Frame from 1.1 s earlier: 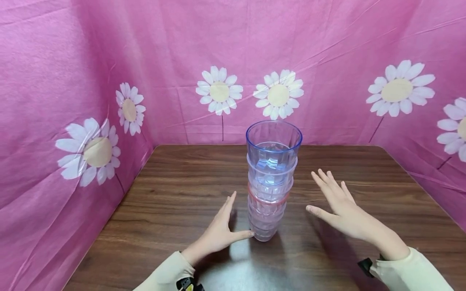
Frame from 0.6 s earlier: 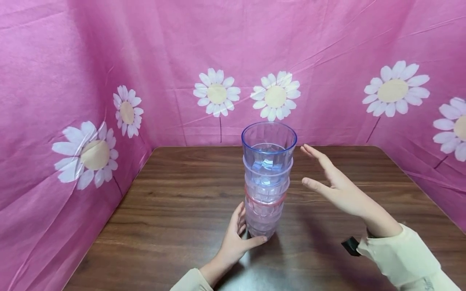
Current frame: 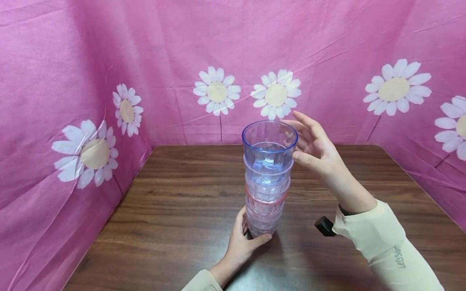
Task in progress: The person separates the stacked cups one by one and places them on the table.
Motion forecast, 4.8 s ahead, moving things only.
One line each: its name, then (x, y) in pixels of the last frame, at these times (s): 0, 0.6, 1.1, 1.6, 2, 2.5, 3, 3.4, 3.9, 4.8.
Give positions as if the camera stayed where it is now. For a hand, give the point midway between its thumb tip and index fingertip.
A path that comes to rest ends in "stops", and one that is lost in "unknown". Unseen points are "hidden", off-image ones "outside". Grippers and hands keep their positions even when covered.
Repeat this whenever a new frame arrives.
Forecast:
blue translucent cup: (269, 149) (270, 148) (270, 147) (275, 138) (284, 127) (307, 114) (315, 126) (312, 137) (308, 151) (318, 164)
right hand: (297, 131) (280, 135) (277, 138) (284, 123) (297, 110) (322, 99) (329, 112) (325, 126) (318, 142) (328, 156)

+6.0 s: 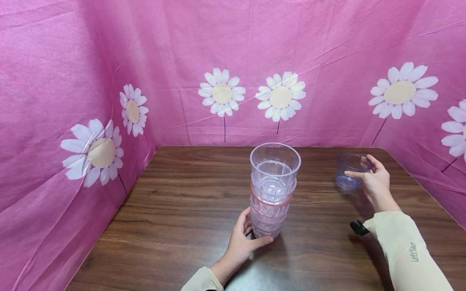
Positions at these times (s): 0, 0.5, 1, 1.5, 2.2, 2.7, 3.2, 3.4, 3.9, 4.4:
right hand: (364, 164) (365, 168) (365, 170) (366, 170) (363, 157) (342, 155) (325, 158) (321, 160) (310, 164) (293, 169)

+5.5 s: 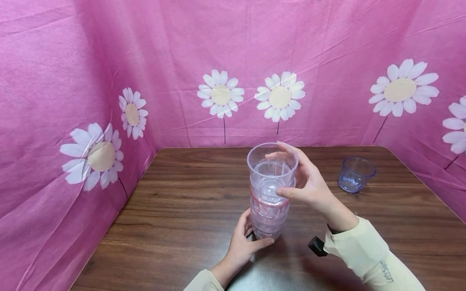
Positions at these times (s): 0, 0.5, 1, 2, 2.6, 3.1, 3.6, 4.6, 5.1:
clear plastic cup: (272, 170) (276, 163) (282, 157) (301, 149) (311, 149) (318, 148) (316, 153) (311, 167) (308, 173)
right hand: (281, 168) (284, 159) (289, 153) (310, 147) (322, 144) (329, 144) (326, 151) (320, 167) (318, 172)

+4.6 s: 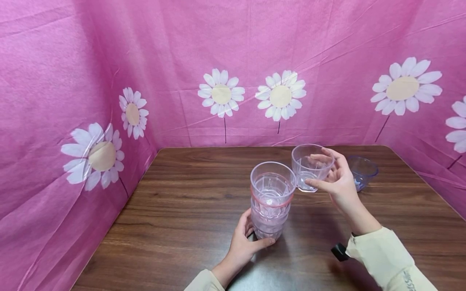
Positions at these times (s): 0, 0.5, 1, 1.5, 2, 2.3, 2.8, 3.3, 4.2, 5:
right hand: (321, 166) (319, 172) (319, 173) (320, 170) (320, 170) (322, 170) (323, 172) (327, 170) (310, 171) (293, 178)

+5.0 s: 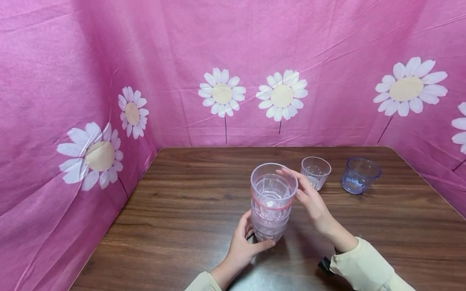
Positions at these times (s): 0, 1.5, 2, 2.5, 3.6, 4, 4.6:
clear plastic cup: (273, 188) (274, 186) (282, 177) (299, 157) (295, 153) (289, 157) (282, 163)
right hand: (295, 179) (281, 181) (291, 169) (309, 150) (304, 148) (298, 152) (291, 158)

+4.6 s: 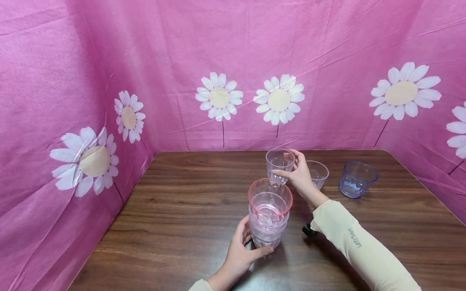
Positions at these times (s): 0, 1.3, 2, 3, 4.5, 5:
right hand: (288, 161) (285, 169) (287, 169) (288, 165) (269, 204) (269, 204)

